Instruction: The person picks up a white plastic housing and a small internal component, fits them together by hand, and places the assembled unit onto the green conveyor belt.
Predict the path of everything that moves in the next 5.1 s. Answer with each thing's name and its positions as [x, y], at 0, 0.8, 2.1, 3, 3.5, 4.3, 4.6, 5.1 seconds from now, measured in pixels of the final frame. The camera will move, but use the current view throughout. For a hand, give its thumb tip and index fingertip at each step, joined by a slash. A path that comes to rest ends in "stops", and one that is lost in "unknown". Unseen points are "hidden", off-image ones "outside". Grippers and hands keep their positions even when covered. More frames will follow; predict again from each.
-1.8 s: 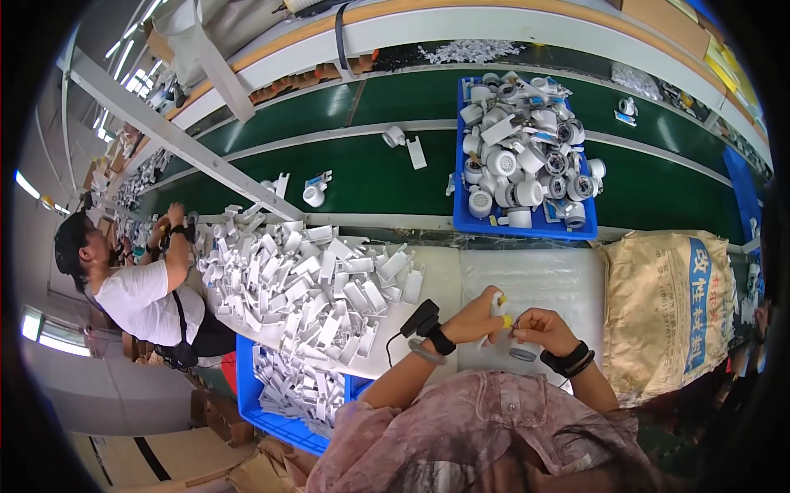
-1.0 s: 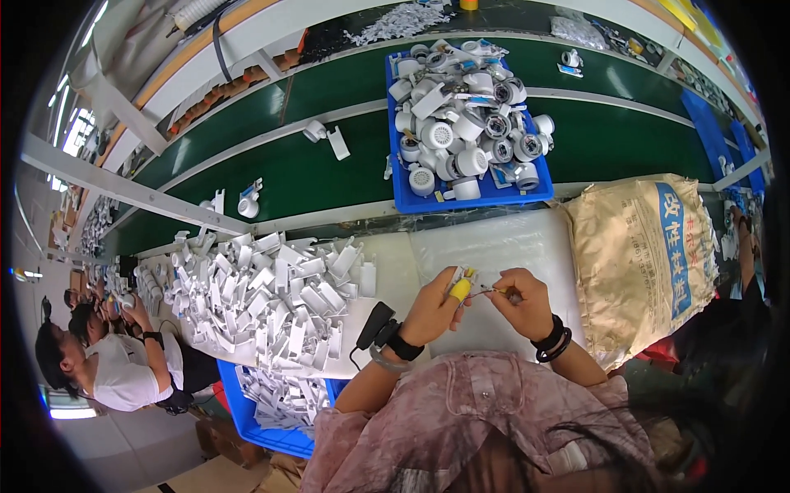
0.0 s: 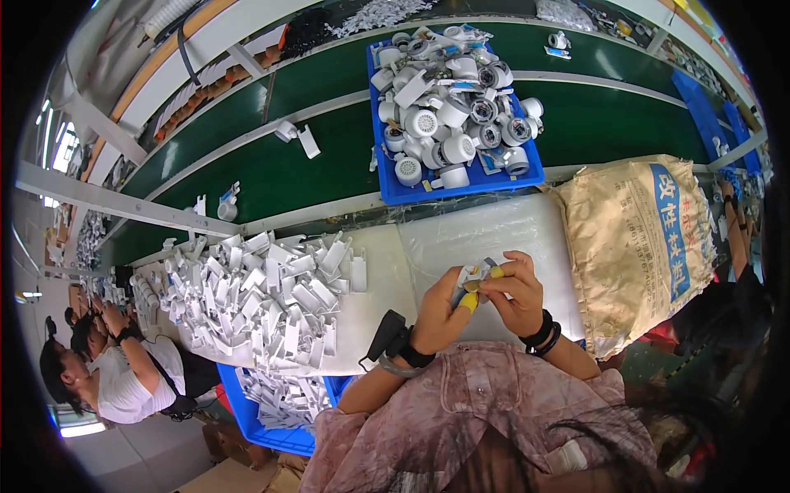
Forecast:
white plastic housing with wired circuit board: [476, 276] [476, 277] [326, 185] [305, 152] stops
white plastic housing with blue battery: [533, 126] [533, 126] [527, 134] [520, 215] [487, 236] [502, 263] [656, 208] [676, 180]
left hand: [468, 297]/[475, 273] [472, 298]/[472, 273] [314, 196]/[308, 189] [456, 241]/[457, 214] [476, 280]/[469, 248] [482, 298]/[486, 282] [471, 303]/[477, 289] [465, 296]/[472, 285]
right hand: [484, 292]/[485, 287] [486, 290]/[486, 286] [536, 133]/[538, 141] [540, 193]/[536, 201] [507, 243]/[491, 246] [540, 255]/[528, 256] [660, 234]/[658, 226] [545, 158]/[543, 153]

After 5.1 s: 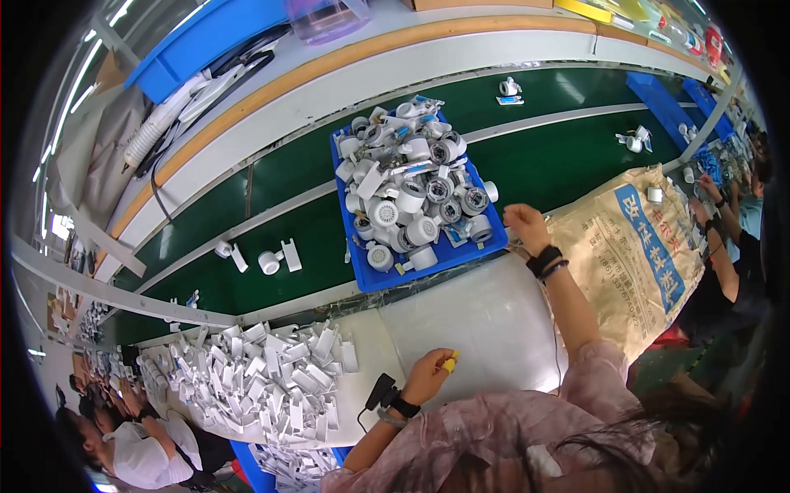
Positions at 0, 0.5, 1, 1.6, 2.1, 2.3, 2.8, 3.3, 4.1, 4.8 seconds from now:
white plastic housing with wired circuit board: [490, 191] [491, 198] [515, 202] [449, 366] [428, 365] [426, 367] [433, 378] [436, 380] [430, 382] [316, 297]
left hand: [448, 364]/[455, 353] [442, 358]/[446, 350] [442, 357]/[447, 347] [451, 374]/[448, 344] [427, 369]/[434, 347] [432, 367]/[435, 347] [440, 379]/[441, 351] [443, 387]/[447, 357] [444, 374]/[445, 350] [320, 295]/[316, 285]
right hand: [509, 218]/[506, 213] [476, 180]/[477, 180] [515, 176]/[506, 182] [464, 379]/[464, 376] [465, 359]/[465, 351] [461, 362]/[460, 353] [461, 371]/[456, 368] [462, 372]/[457, 370] [460, 371]/[455, 368] [467, 260]/[468, 252]

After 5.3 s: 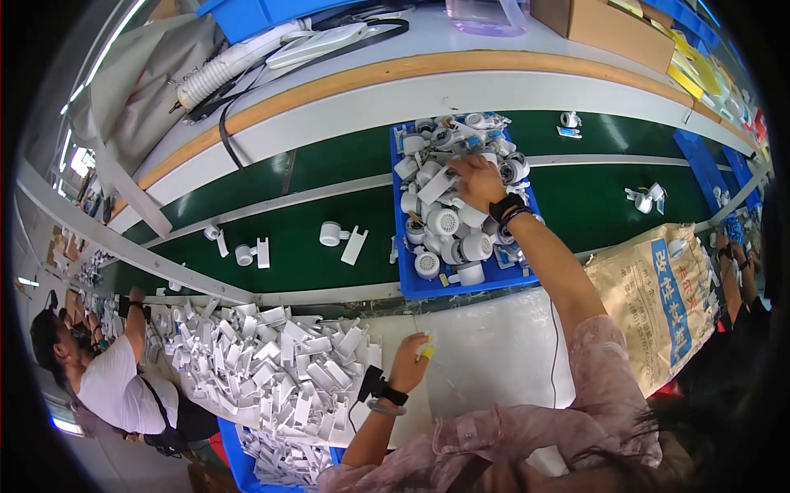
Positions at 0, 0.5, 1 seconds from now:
white plastic housing with flat handle: [437, 185] [437, 188] [491, 321]
left hand: [421, 352]/[424, 335] [440, 364]/[442, 350] [472, 360]/[460, 326]
right hand: [463, 187]/[450, 166] [449, 193]/[448, 185] [498, 315]/[502, 309]

